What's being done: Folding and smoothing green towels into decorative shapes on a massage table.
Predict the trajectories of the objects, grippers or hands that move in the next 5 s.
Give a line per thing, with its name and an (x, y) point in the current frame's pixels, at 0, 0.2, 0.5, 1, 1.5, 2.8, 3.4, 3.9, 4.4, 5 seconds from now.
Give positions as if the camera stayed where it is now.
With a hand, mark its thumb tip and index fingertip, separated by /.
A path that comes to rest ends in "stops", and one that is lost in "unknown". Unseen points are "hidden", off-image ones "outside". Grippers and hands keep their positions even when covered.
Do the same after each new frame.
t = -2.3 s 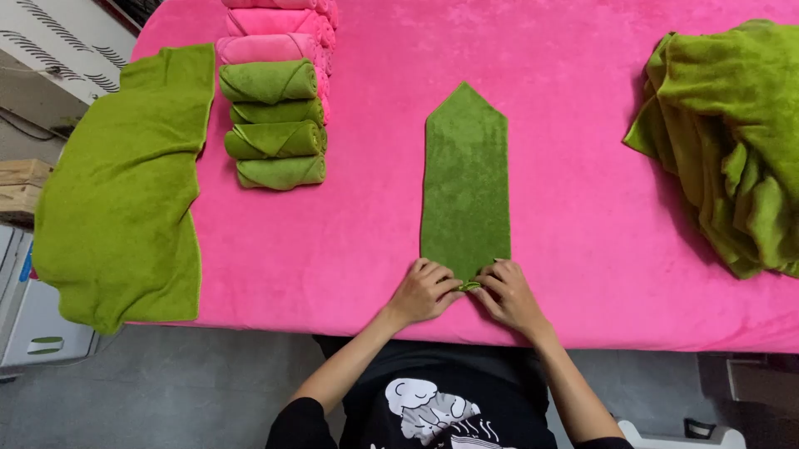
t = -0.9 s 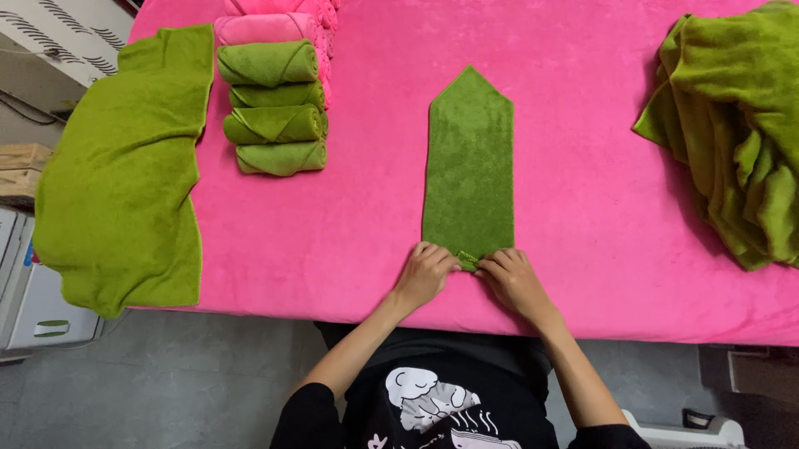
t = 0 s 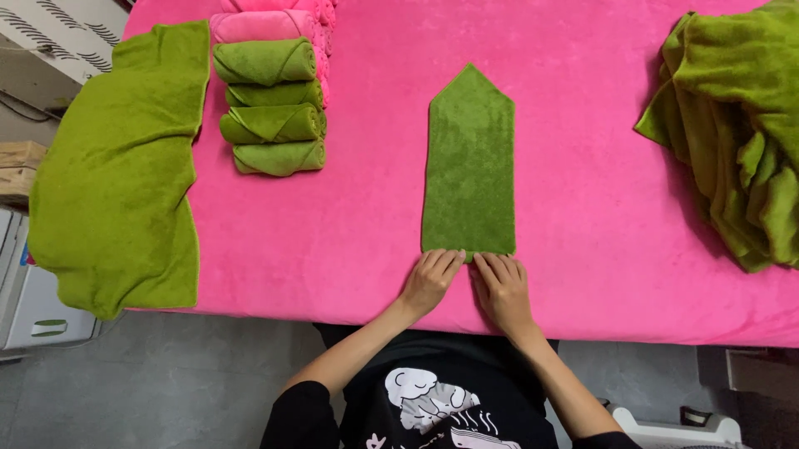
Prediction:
green towel: (469, 170) (469, 168) (469, 168) (470, 166) (469, 162) (471, 159) (468, 155) stops
left hand: (456, 263)/(460, 259) (456, 259)/(460, 255) (449, 259)/(459, 254) (457, 254)/(464, 251) (461, 246)/(464, 237) (457, 230)/(462, 224) (461, 221)/(463, 220) (461, 210)/(460, 207) (454, 219)/(461, 206) (450, 219)/(458, 210)
right hand: (477, 272)/(473, 255) (480, 259)/(475, 253) (488, 256)/(482, 252) (484, 260)/(473, 247) (485, 253)/(474, 235) (484, 240)/(477, 224) (484, 220)/(481, 222) (488, 219)/(477, 210) stops

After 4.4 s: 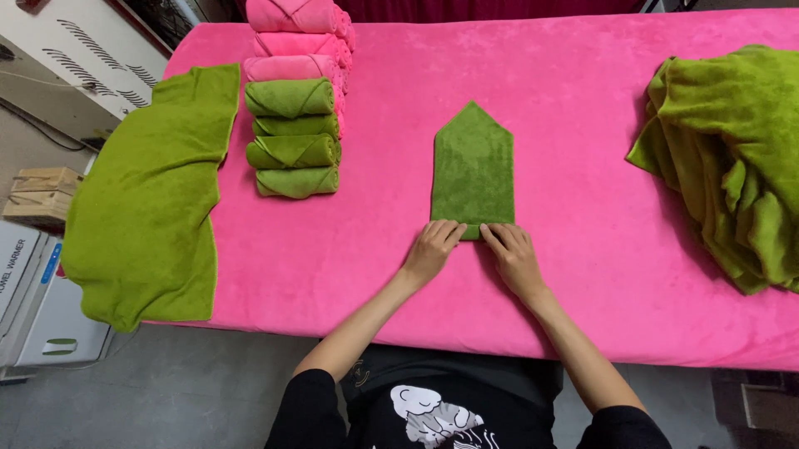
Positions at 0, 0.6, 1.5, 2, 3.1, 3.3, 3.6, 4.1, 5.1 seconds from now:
left hand: (458, 239)/(464, 227) (455, 240)/(462, 230) (461, 221)/(466, 219) (456, 215)/(469, 212) (462, 207)/(461, 206) (462, 204)/(462, 202) (463, 198)/(463, 197) (445, 217)/(460, 198) (450, 213)/(458, 195)
right hand: (489, 240)/(481, 227) (488, 240)/(480, 230) (489, 220)/(486, 218) (488, 218)/(484, 206) (484, 209)/(483, 203) (485, 206)/(483, 202) (485, 204)/(483, 200) (498, 210)/(495, 198) (478, 213)/(480, 193)

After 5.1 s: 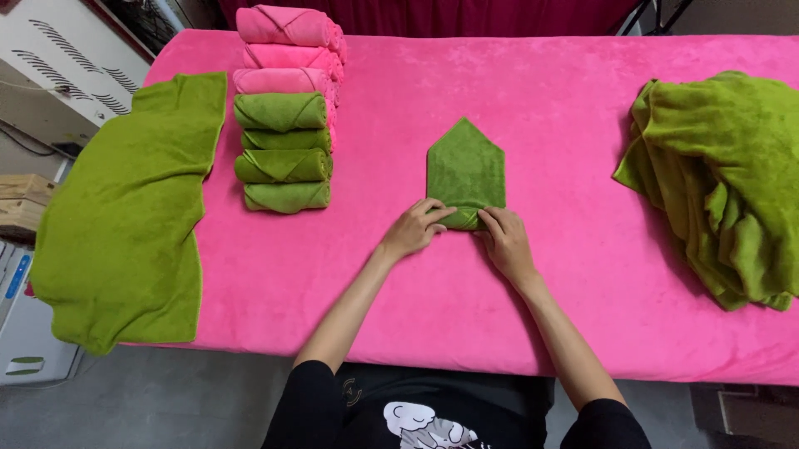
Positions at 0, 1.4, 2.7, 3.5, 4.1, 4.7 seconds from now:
green towel: (466, 178) (459, 168) (462, 155) stops
left hand: (448, 228)/(456, 210) (447, 213)/(447, 188) (444, 170)/(448, 172) (446, 165)/(449, 165) stops
right hand: (476, 228)/(478, 209) (470, 207)/(465, 191) (471, 170)/(470, 170) (495, 174)/(508, 161) stops

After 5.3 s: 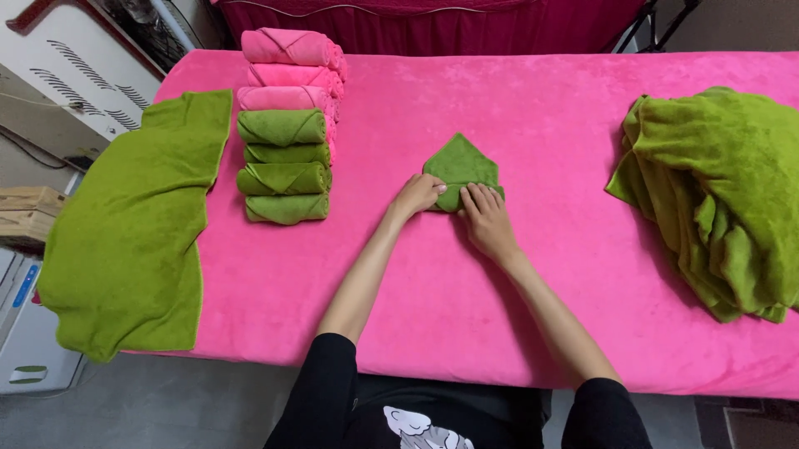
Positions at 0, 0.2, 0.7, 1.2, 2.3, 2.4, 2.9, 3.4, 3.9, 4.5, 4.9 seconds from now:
green towel: (462, 176) (458, 175) (454, 170) (446, 166) (463, 163) (464, 159) (465, 160) (478, 185) (456, 258) (439, 284) (438, 287)
left hand: (445, 188)/(451, 188) (442, 181)/(445, 181) (438, 203)/(436, 171) (437, 177)/(431, 168) (400, 157)/(405, 154) (401, 156)/(405, 153) (422, 161)/(415, 151) (465, 204)/(477, 169) (445, 283)/(454, 240) (427, 303)/(436, 264) (414, 292)/(440, 268)
right hand: (458, 207)/(459, 189) (446, 208)/(457, 181) (448, 186)/(459, 174) (446, 168)/(455, 164) (449, 142)/(454, 147) (450, 136)/(455, 138) (450, 132)/(459, 140) (519, 202)/(528, 181) (488, 267)/(495, 255) (477, 292)/(475, 287) (475, 295)/(471, 296)

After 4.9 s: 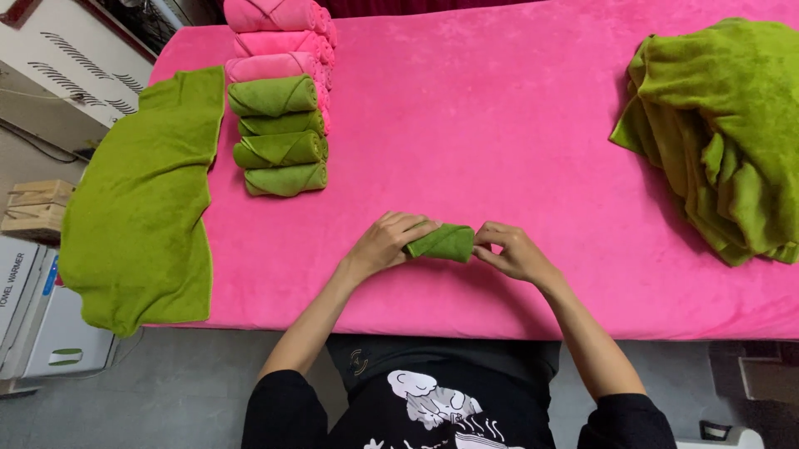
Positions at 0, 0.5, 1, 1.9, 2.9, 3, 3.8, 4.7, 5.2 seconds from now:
green towel: (437, 243) (436, 244) (436, 243) (432, 241) (425, 242) stops
left hand: (415, 251)/(438, 225) (427, 261)/(438, 228) (429, 261)/(439, 223) (422, 230)/(431, 228) (419, 240)/(424, 239) (419, 235)/(422, 235) (425, 253)/(420, 248) (432, 226)/(428, 222) (433, 225)/(424, 219)
right hand: (474, 248)/(470, 249) (467, 244)/(463, 241) (474, 242)/(480, 214) (438, 238)/(437, 221) (437, 244)/(428, 234) (442, 245)/(429, 235) (428, 250)/(428, 229) (435, 227)/(435, 223) (437, 227)/(435, 223)

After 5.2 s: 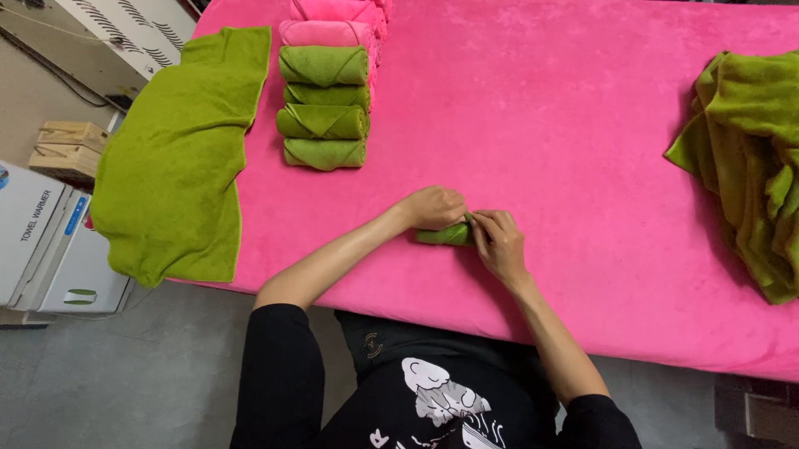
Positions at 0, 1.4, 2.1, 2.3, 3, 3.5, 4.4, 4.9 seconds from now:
green towel: (453, 232) (462, 230) (473, 242) (477, 243) (472, 212) (474, 182) (476, 164) (472, 166)
left hand: (466, 217)/(457, 210) (462, 244)/(460, 217) (471, 253)/(476, 232) (475, 251)/(480, 231) (418, 152)/(450, 160) (406, 154)/(425, 145) (440, 169)/(433, 136) (431, 162)/(422, 137)
right hand: (473, 221)/(471, 216) (465, 232)/(484, 205) (489, 231)/(497, 212) (501, 244)/(509, 231) (454, 228)/(466, 204) (448, 170)/(462, 160) (451, 143)/(464, 146) (431, 169)/(460, 137)

